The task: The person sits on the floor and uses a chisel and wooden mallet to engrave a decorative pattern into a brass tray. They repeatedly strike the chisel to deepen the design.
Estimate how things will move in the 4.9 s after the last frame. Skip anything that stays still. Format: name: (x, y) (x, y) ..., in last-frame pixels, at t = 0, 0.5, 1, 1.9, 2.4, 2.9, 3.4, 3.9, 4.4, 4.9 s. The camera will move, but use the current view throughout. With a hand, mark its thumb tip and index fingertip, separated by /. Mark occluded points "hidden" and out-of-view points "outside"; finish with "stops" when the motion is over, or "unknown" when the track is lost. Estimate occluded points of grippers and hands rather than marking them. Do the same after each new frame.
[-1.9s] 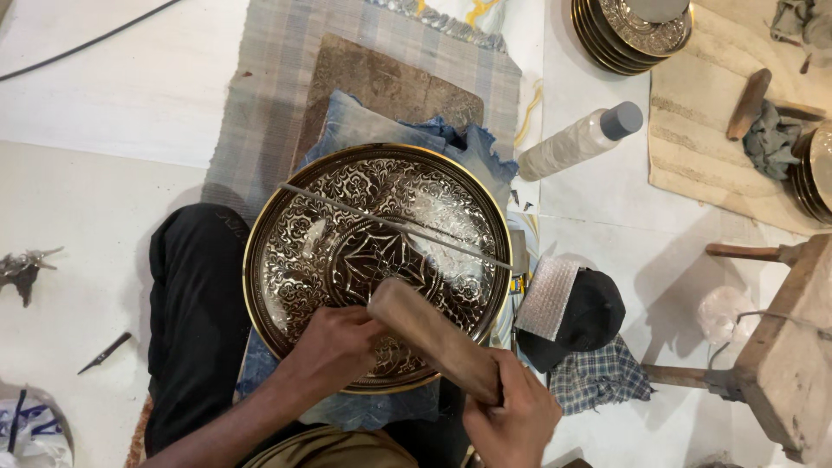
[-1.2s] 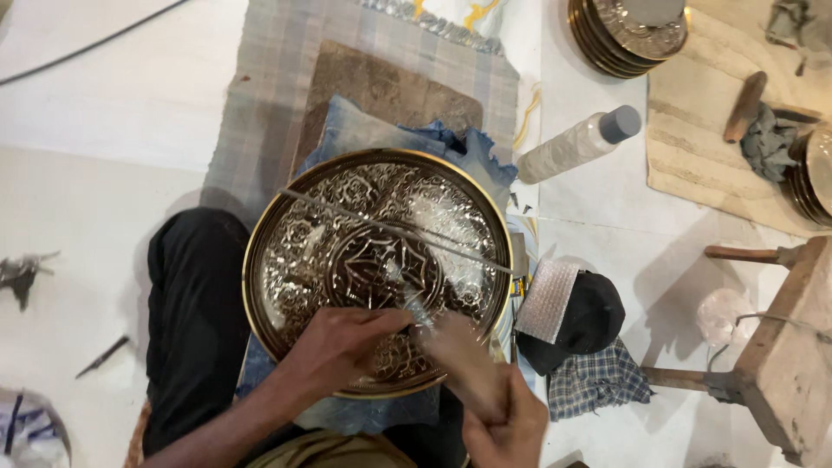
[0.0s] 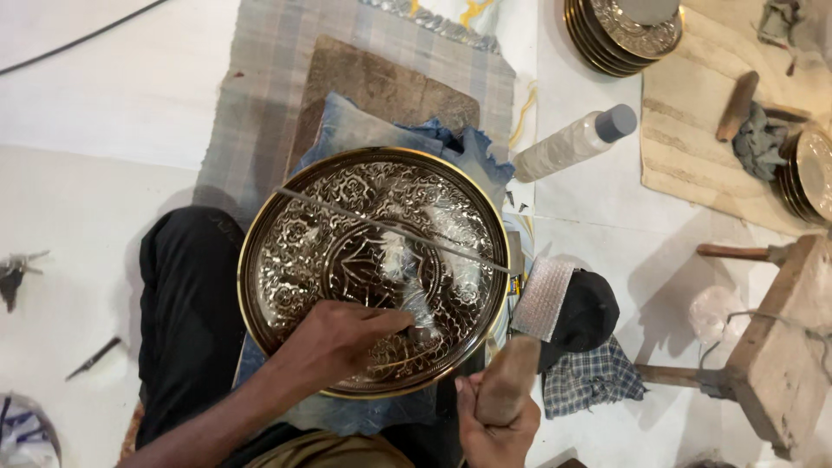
wooden mallet: (508, 381) (436, 353) (472, 376) (464, 373) (461, 376) (441, 342) (441, 369) (472, 355) (470, 366) (515, 377)
small metal chisel: (415, 329) (416, 328) (417, 326) (417, 330) (383, 318) (383, 318) (391, 322) (393, 311) (406, 323) (412, 318)
left hand: (371, 343)/(407, 316) (386, 371)/(390, 340) (373, 343)/(410, 321) (365, 336)/(413, 328) (359, 340)/(380, 307) (350, 331)/(386, 315) (363, 336)/(396, 314) (362, 308)/(408, 297) (370, 322)/(409, 316) (363, 325)/(409, 306)
right hand: (474, 406)/(487, 369) (464, 400)/(480, 373) (461, 392)/(479, 373) (456, 411)/(472, 391) (415, 401)/(432, 387) (442, 390)/(455, 365) (438, 395)/(457, 363) (430, 395)/(447, 374) (443, 393)/(463, 380) (464, 389)/(485, 366)

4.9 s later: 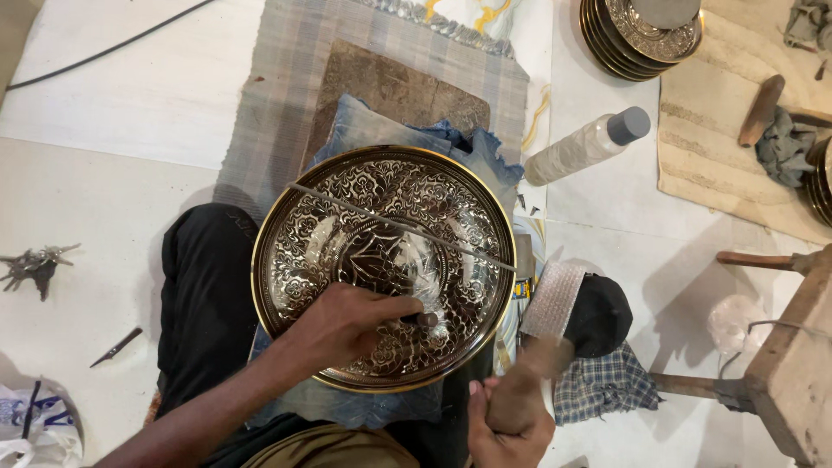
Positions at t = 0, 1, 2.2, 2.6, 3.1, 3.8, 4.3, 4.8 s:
wooden mallet: (526, 382) (479, 358) (472, 359) (463, 349) (473, 331) (458, 349) (483, 368) (484, 362)
small metal chisel: (424, 319) (417, 321) (411, 318) (409, 314) (415, 309) stops
left hand: (375, 324)/(421, 307) (383, 331)/(421, 309) (378, 324)/(420, 311) (379, 316)/(422, 309) (389, 310)/(423, 303) (384, 326)/(427, 304) (379, 306)/(425, 303) (379, 311)/(425, 304)
right hand: (475, 392)/(496, 369) (473, 391)/(485, 367) (471, 379)/(497, 347) (465, 388)/(480, 349) (467, 369)/(487, 335) (467, 380)/(491, 353) (463, 375)/(493, 340) (459, 378)/(476, 349)

